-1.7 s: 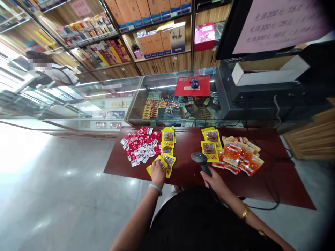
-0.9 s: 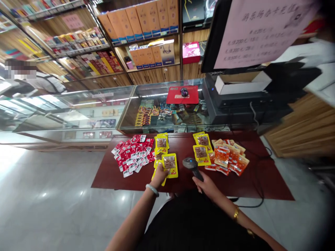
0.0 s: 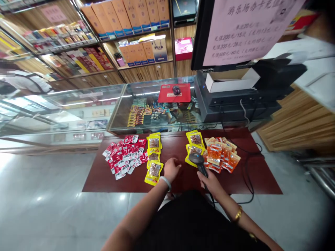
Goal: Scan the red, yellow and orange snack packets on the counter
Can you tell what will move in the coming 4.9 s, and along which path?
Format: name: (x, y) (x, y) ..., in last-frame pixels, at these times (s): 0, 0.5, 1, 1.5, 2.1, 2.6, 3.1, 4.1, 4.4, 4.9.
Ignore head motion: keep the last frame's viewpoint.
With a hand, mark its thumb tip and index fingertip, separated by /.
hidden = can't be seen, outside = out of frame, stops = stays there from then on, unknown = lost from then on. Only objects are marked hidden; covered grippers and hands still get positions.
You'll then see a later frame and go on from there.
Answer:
handheld barcode scanner: (198, 161) (169, 172) (174, 168) (203, 153) (188, 159) (165, 154) (175, 153) (197, 145) (202, 143) (200, 149)
yellow snack packet: (154, 172) (154, 173) (165, 169) (189, 150) (202, 142) stops
yellow snack packet: (154, 143) (154, 143) (154, 143) (154, 143) (154, 143) (153, 143) (161, 144) (182, 144) (189, 141) (201, 151)
left hand: (179, 166)/(177, 161) (152, 178)/(144, 173) (164, 171)/(163, 170) (189, 152)/(187, 152) (160, 161)/(158, 160) (153, 149)/(148, 147) unknown
right hand: (198, 172)/(199, 174) (170, 184)/(170, 179) (175, 180)/(176, 176) (202, 164)/(203, 166) (188, 169)/(190, 170) (165, 164)/(167, 162) (174, 162)/(178, 162) (196, 155)/(197, 156) (201, 153)/(202, 155) (199, 158)/(200, 159)

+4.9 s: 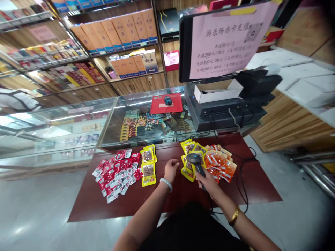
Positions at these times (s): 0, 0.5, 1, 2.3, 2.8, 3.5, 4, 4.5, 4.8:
handheld barcode scanner: (196, 161) (175, 172) (175, 170) (204, 165) (204, 165) (155, 158) (152, 157) (174, 164) (190, 168)
yellow snack packet: (149, 174) (148, 175) (164, 173) (192, 159) (191, 154) stops
yellow snack packet: (148, 155) (148, 155) (148, 155) (148, 155) (148, 155) (146, 158) (145, 162) (167, 166) (182, 167)
left hand: (178, 163)/(176, 162) (151, 178)/(144, 179) (168, 176)/(166, 175) (193, 164)/(191, 162) (193, 163)/(191, 161) (149, 161)/(147, 159) (146, 164)/(142, 164) (169, 167)/(164, 167) (184, 167)/(178, 168)
right hand: (195, 172)/(196, 172) (176, 184)/(179, 184) (176, 182)/(178, 181) (204, 177)/(206, 177) (203, 177)/(205, 178) (153, 165)/(157, 166) (150, 164)/(155, 165) (173, 175)/(176, 174) (190, 181)/(192, 180)

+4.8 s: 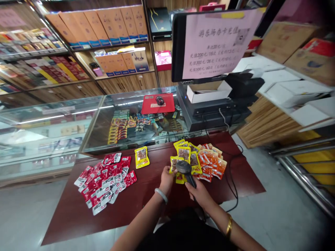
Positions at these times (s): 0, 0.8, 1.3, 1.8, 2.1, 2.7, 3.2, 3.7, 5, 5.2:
handheld barcode scanner: (185, 169) (183, 171) (168, 169) (174, 164) (186, 164) (204, 166) (196, 167) (155, 184) (146, 176) (146, 175)
yellow snack packet: (177, 168) (192, 166) stops
yellow snack packet: (142, 157) (142, 157) (144, 157) (165, 167) (175, 166) (183, 161) (185, 163) (188, 167) stops
left hand: (179, 168)/(173, 169) (160, 167)/(156, 164) (145, 161)/(137, 158) (165, 168)/(164, 168) (174, 166)/(174, 166) (192, 168)/(190, 165) (186, 172)/(182, 171) (133, 185)/(133, 180) (143, 178)/(141, 177) (147, 178)/(146, 177)
right hand: (186, 182)/(187, 182) (183, 183)/(184, 181) (168, 182)/(171, 180) (174, 176)/(176, 174) (186, 177)/(187, 177) (205, 177)/(204, 177) (199, 181)/(199, 181) (155, 199)/(158, 192) (145, 190)/(150, 183) (146, 188)/(149, 181)

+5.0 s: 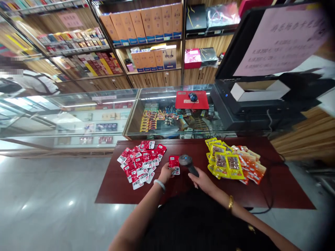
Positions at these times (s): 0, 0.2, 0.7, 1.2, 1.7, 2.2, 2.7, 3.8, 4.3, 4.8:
handheld barcode scanner: (187, 162) (187, 162) (193, 159) (193, 159) (191, 160) (195, 158) (196, 161) (195, 161) (196, 161) (200, 161)
red snack packet: (174, 165) (178, 162) (185, 155) (195, 148) (195, 148) (195, 148) (195, 148) (195, 148) hidden hidden
red snack packet: (160, 151) (160, 151) (160, 151) (161, 149) (171, 152) hidden hidden (197, 153) hidden hidden
red snack packet: hidden hidden hidden hidden hidden (164, 166) (164, 166) hidden (190, 160) (194, 157)
left hand: (178, 165)/(174, 165) (181, 166)/(179, 165) (186, 161)/(184, 160) (172, 153)/(169, 147) (169, 155)/(166, 151) unknown
right hand: (189, 174)/(188, 169) (190, 172)/(188, 168) (196, 170)/(195, 166) (195, 169)/(194, 165) (193, 170)/(193, 166) (196, 169)/(196, 166) (197, 172)/(197, 171) (197, 172)/(196, 169) (199, 172)/(198, 169) (201, 171)/(201, 171)

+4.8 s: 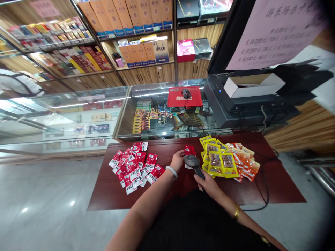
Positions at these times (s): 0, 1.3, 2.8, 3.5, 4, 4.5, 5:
handheld barcode scanner: (193, 163) (190, 163) (169, 163) (190, 159) (171, 166) (179, 163) (190, 161)
red snack packet: (155, 174) hidden (191, 163) (191, 163) (191, 163) (191, 163) hidden
red snack packet: (151, 162) (151, 162) (159, 160) (185, 153) (182, 155) (182, 155) hidden
red snack packet: hidden hidden (147, 157) (147, 157) (152, 156) (167, 161) (181, 157)
right hand: (194, 175)/(195, 174) (192, 175)/(192, 174) (169, 174)/(170, 169) (190, 169)/(191, 169) (172, 178)/(174, 174) (179, 174)/(181, 173) (191, 173)/(192, 173)

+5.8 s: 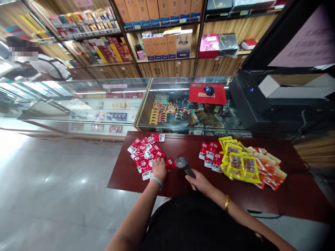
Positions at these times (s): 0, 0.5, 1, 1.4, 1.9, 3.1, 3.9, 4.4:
handheld barcode scanner: (183, 165) (196, 161) (210, 161) (208, 161) (182, 167) (206, 160) (182, 166) (183, 164)
red snack packet: (169, 164) (183, 160) (201, 159) (203, 160) (216, 169) stops
red snack packet: hidden (160, 155) (160, 155) (160, 155) (158, 167) (194, 157) (208, 171) (208, 171)
red snack packet: hidden hidden hidden hidden hidden (158, 171) (156, 171) (163, 164)
left hand: (167, 169)/(165, 161) (186, 160)/(181, 155) (202, 163)/(197, 160) (203, 165)/(201, 160) (159, 167)/(152, 161) (192, 159)/(190, 160) (158, 172)/(147, 169) (164, 167)/(160, 166)
right hand: (186, 176)/(185, 171) (197, 173)/(197, 168) (213, 174)/(211, 172) (210, 172)/(209, 170) (185, 178)/(184, 173) (206, 171)/(206, 170) (184, 177)/(184, 173) (184, 175)/(185, 170)

